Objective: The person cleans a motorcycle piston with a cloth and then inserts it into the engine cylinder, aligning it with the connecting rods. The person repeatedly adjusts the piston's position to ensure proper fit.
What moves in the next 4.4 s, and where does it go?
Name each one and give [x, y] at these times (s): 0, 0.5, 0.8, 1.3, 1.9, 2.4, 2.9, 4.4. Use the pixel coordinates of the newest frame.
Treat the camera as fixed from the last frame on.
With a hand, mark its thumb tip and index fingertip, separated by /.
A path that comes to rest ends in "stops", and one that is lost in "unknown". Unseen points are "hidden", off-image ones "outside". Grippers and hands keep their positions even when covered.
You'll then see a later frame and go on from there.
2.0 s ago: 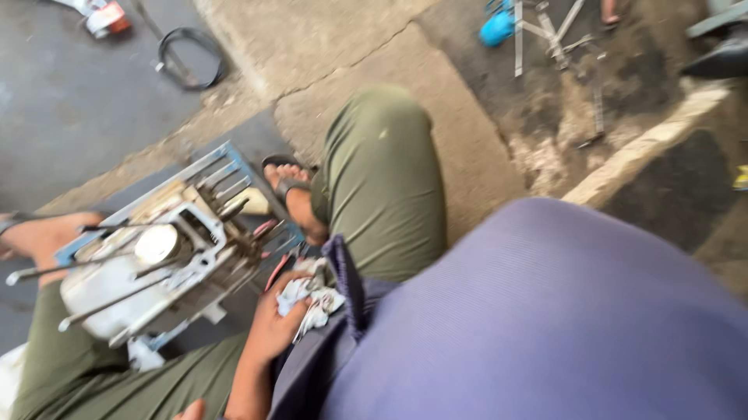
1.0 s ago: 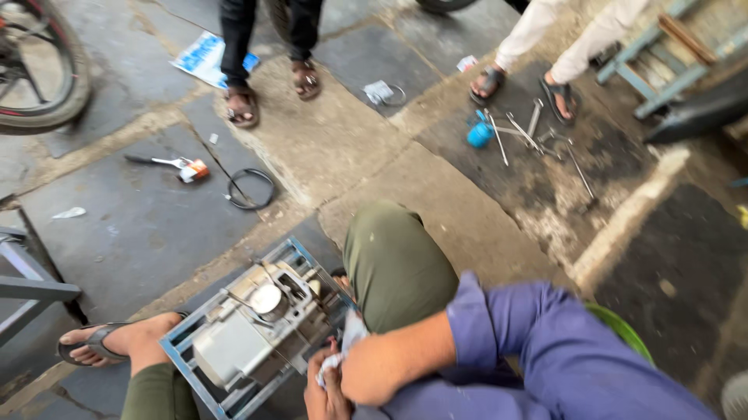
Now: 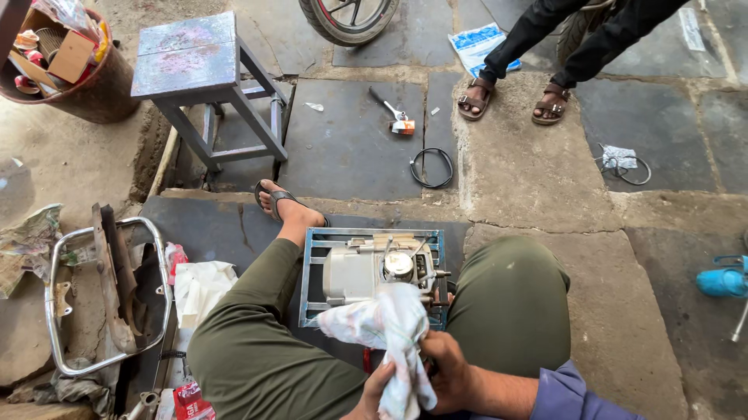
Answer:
white checked cloth: [386, 338] [411, 360] [415, 346] [327, 359] [313, 383] outside outside outside
thin metal pick: hidden hidden hidden [408, 333] [451, 318] [500, 302] [423, 241] hidden
left hand: [404, 392]/[400, 367] [423, 403]/[422, 381] [396, 375]/[420, 363] [329, 335]/[335, 306] [333, 362]/[321, 325] outside [403, 304]/[389, 236] [406, 298]/[401, 238]
right hand: [397, 385]/[406, 349] [412, 377]/[422, 336] [421, 361]/[423, 325] [414, 362]/[404, 337] [418, 363]/[428, 357] [470, 314]/[476, 318] [425, 305]/[414, 242] [413, 300]/[413, 247]

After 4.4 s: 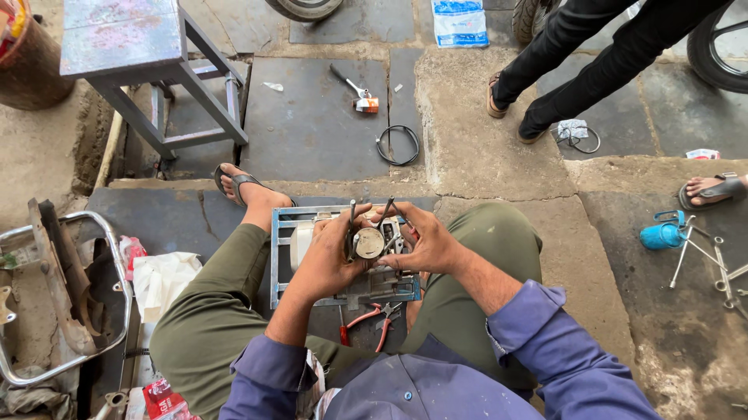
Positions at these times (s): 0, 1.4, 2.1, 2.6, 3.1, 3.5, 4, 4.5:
thin metal pick: hidden [442, 215] [475, 190] [485, 229] [498, 280] [480, 258] hidden hidden
right hand: [382, 263]/[379, 212] [426, 212]/[420, 216] [443, 199]/[443, 196] [441, 203]/[435, 205] [475, 237]/[481, 239] [443, 243]/[435, 242] [402, 344]/[386, 335] [404, 357]/[380, 347]

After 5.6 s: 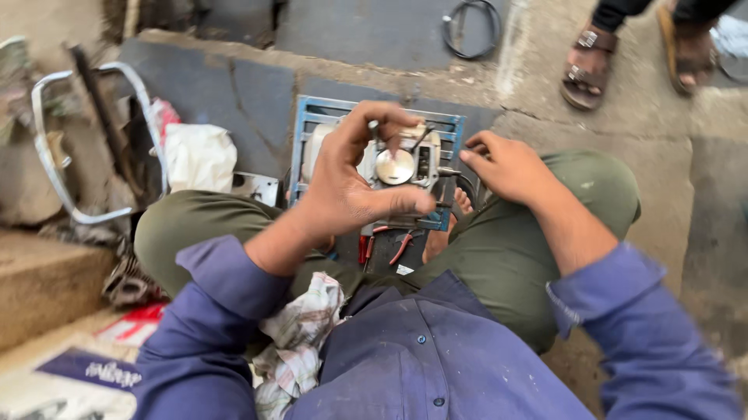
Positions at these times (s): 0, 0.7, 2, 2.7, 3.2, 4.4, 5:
silver engine crankcase with long studs: [376, 161] [381, 170] [361, 190] [372, 162] [367, 179] [371, 190] [371, 190]
metal piston: [395, 167] [391, 186] [375, 260] [386, 234] [383, 237] [376, 229] [374, 228]
blue metal engine stand: [374, 163] [374, 163] [376, 166] [376, 142] [378, 166] stops
left hand: [426, 212]/[403, 128] [385, 160]/[359, 180] [376, 325]/[348, 334] [389, 317]/[386, 314] [376, 323]/[388, 313] [365, 258]/[363, 230] [364, 247]/[366, 231]
right hand: [463, 153]/[468, 144] [429, 170]/[433, 181] [448, 142]/[445, 154] [443, 97]/[438, 111] [449, 155]/[449, 158] [516, 259]/[507, 246] [433, 244]/[423, 234]

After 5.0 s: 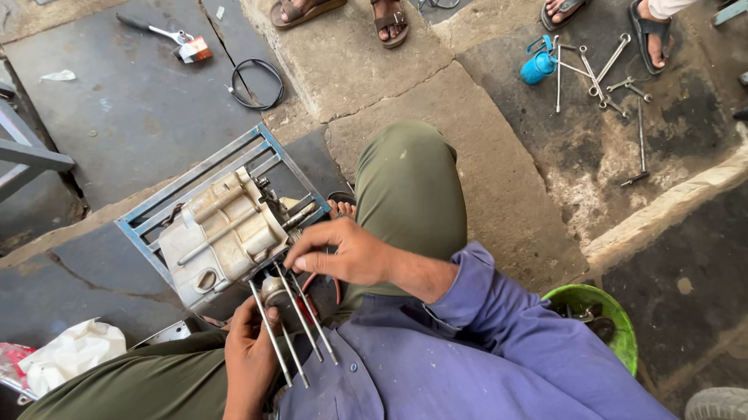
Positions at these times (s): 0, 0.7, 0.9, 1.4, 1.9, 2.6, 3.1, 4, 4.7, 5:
metal piston: [273, 291] [293, 298] stops
left hand: [276, 312]/[270, 298] [292, 321]/[273, 298] [291, 323]/[273, 300] [292, 324]/[276, 303] [290, 325]/[274, 304] [291, 324]/[276, 304] [291, 325]/[275, 304] [293, 321]/[277, 300] [286, 332]/[276, 311] [282, 322]/[285, 310]
right hand: [304, 265]/[293, 265] [312, 289]/[302, 284] [312, 290]/[302, 283] [310, 299]/[297, 284] [305, 298]/[294, 283] [304, 301]/[289, 280] [305, 300]/[292, 277] stops

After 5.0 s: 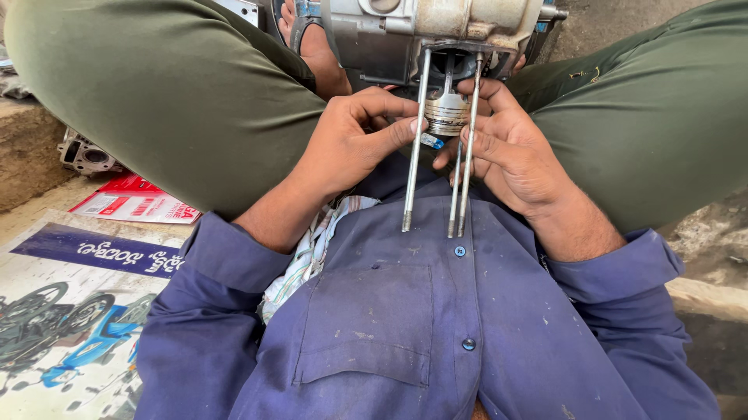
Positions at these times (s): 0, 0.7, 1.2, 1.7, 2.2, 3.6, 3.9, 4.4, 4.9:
metal piston: [446, 114] [446, 113] [440, 97] [438, 100] [445, 112] stops
left hand: [420, 127]/[424, 114] [423, 120]/[429, 105] [417, 113]/[440, 103] [405, 108]/[416, 117] [421, 116]/[431, 103] [428, 134]/[432, 106] stops
right hand: [468, 134]/[462, 88] [465, 132]/[464, 91] [463, 118]/[458, 84] [458, 120]/[460, 82] [465, 123]/[466, 94] [473, 130]/[465, 90] stops

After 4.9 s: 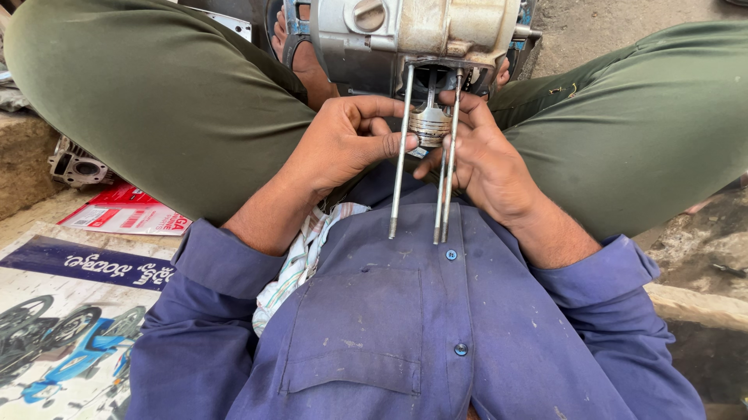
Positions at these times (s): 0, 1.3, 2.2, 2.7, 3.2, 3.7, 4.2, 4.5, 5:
left hand: [413, 142]/[416, 115] [414, 140]/[416, 116] [413, 143]/[416, 118] [402, 130]/[411, 115] [406, 130]/[419, 112] [401, 129]/[417, 110] [406, 137]/[417, 111] [391, 133]/[393, 115] [405, 136]/[415, 112]
right hand: [452, 137]/[441, 97] [456, 130]/[438, 93] [446, 142]/[438, 97] [458, 135]/[438, 102] [462, 133]/[444, 105] [461, 138]/[445, 109] [454, 145]/[455, 104] [460, 137]/[456, 107] [456, 136]/[458, 122]

